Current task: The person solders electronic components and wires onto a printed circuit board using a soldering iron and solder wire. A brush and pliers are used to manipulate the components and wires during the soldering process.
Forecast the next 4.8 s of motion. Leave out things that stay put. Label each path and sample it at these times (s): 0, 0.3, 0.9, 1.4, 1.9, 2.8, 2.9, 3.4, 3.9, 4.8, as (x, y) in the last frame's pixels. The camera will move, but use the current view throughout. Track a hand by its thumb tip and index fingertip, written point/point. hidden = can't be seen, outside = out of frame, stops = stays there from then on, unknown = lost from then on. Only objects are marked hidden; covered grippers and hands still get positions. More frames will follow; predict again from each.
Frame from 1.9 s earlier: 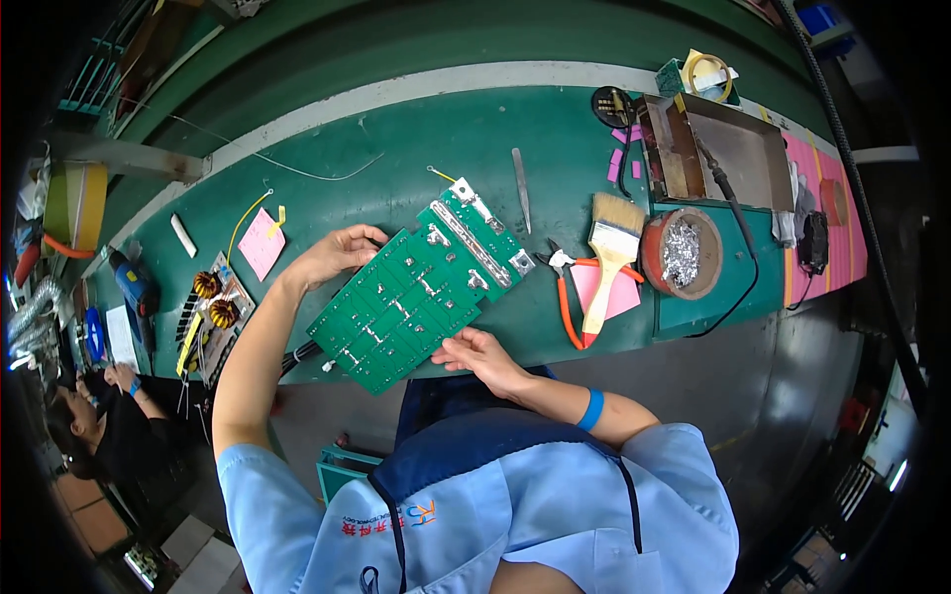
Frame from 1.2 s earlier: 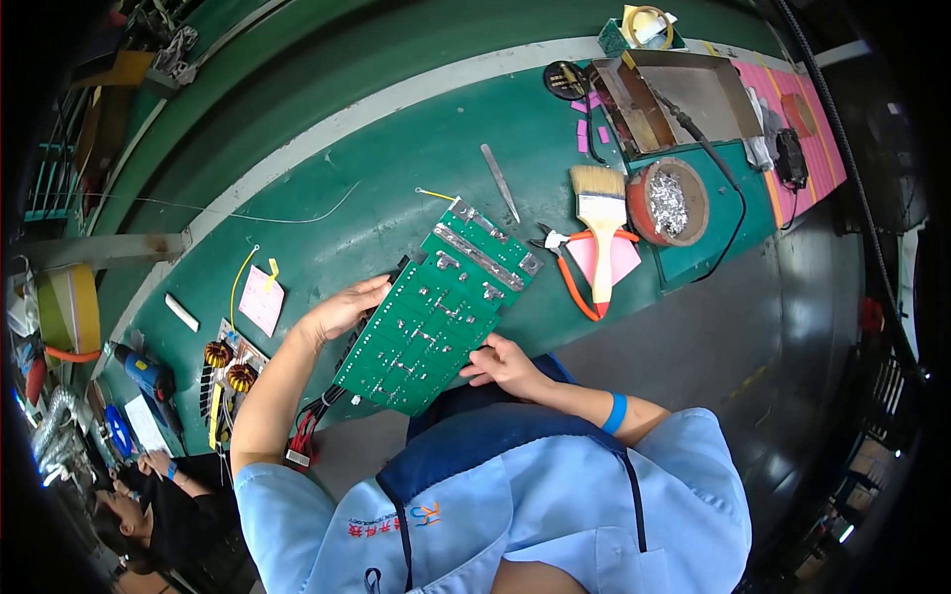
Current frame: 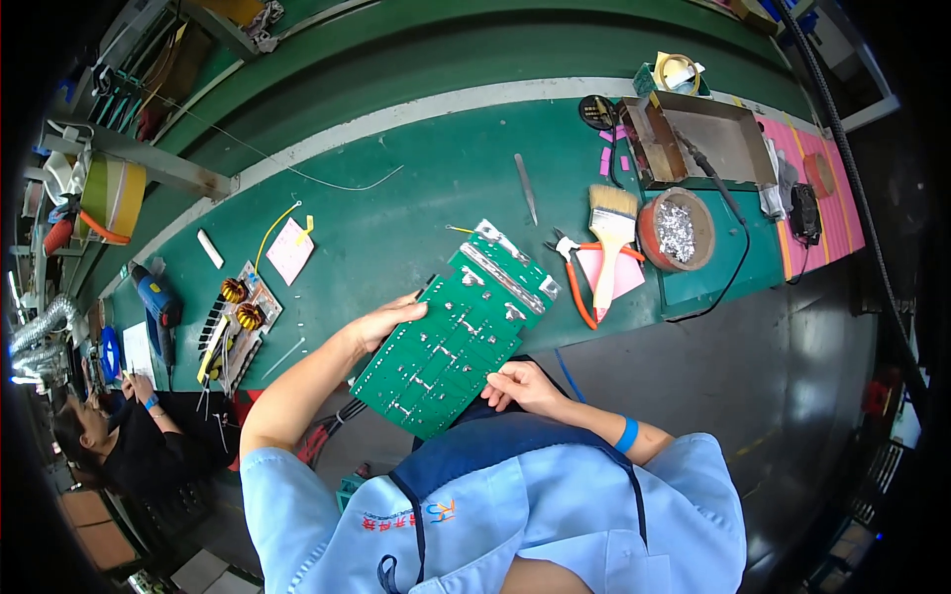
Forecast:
green printed circuit board: (455, 333) (472, 338) (476, 327) stops
thin silver solder wire: (275, 160) (275, 160) (275, 160) (279, 189) (307, 256) (323, 207) (324, 206) (327, 206) (317, 216) (324, 202)
dark-handled soldering iron: (707, 168) (707, 168) (707, 168) (710, 173) (719, 182) (581, 201) (580, 200) (576, 195) (575, 194) (564, 173)
left hand: (426, 305)/(448, 297) (453, 292)/(465, 297) (404, 208)/(394, 187) (393, 207)/(388, 207) (487, 356)/(480, 355) (488, 253)/(476, 262) (489, 254)/(477, 261) (490, 251)/(476, 257) (473, 265)/(458, 269) (476, 257)/(472, 254)
right hand: (489, 375)/(487, 391) (496, 382)/(493, 400) (707, 207)/(686, 203) (736, 189)/(719, 182) (746, 194)/(725, 176) (568, 191)/(570, 197) unknown

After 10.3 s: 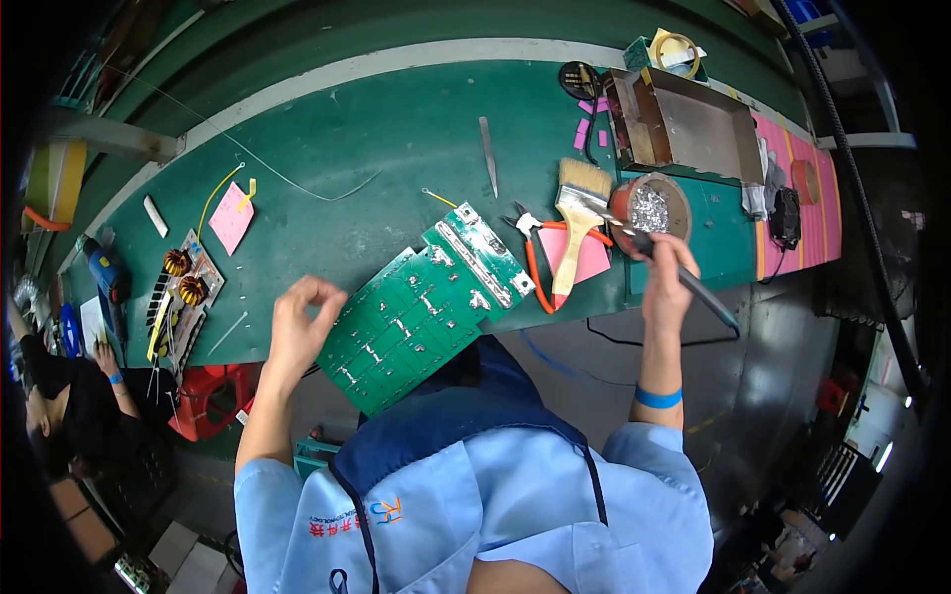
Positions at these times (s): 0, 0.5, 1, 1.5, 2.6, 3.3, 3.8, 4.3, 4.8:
dark-handled soldering iron: (658, 255) (555, 223) (553, 231) (554, 228) (557, 222) (565, 221) (572, 227) (578, 232) (675, 285)
left hand: (340, 297)/(332, 299) (347, 438)/(343, 443) (342, 374)/(358, 362) stops
right hand: (659, 243)/(650, 233) (554, 210)/(542, 208) (547, 219)/(539, 218) (548, 214)/(537, 215) (553, 208)/(540, 209) (555, 206)/(545, 209) (559, 213)/(551, 212) (562, 218)/(555, 218) (671, 268)/(664, 258)

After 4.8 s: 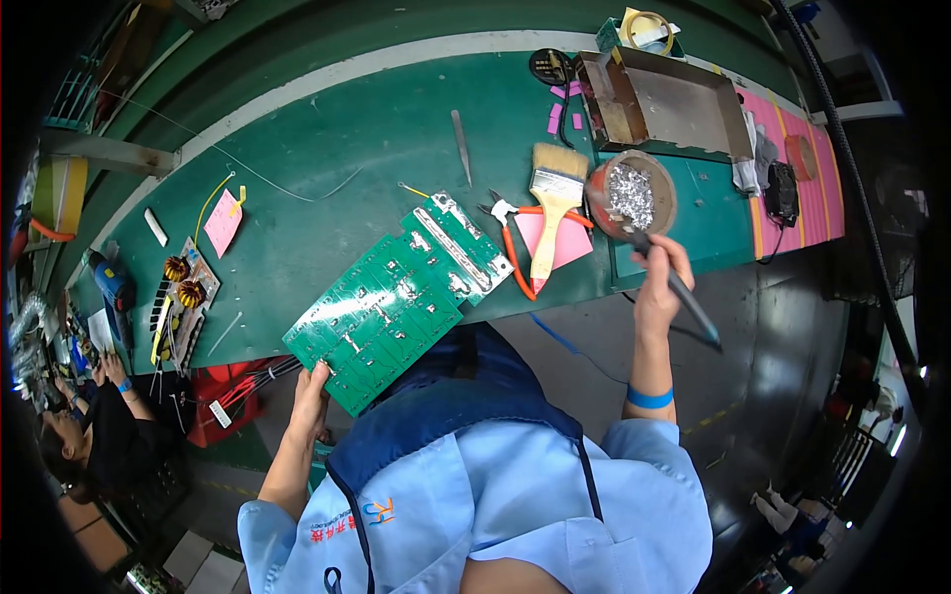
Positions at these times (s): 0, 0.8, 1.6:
green printed circuit board: (395, 298) (397, 298) (271, 263)
dark-handled soldering iron: (657, 263) (684, 142) (675, 141)
left hand: (321, 362)/(334, 350) (328, 361)/(342, 340) (211, 303)/(210, 280)
right hand: (655, 247)/(647, 237) (721, 163)/(692, 151) (599, 200)/(580, 193)

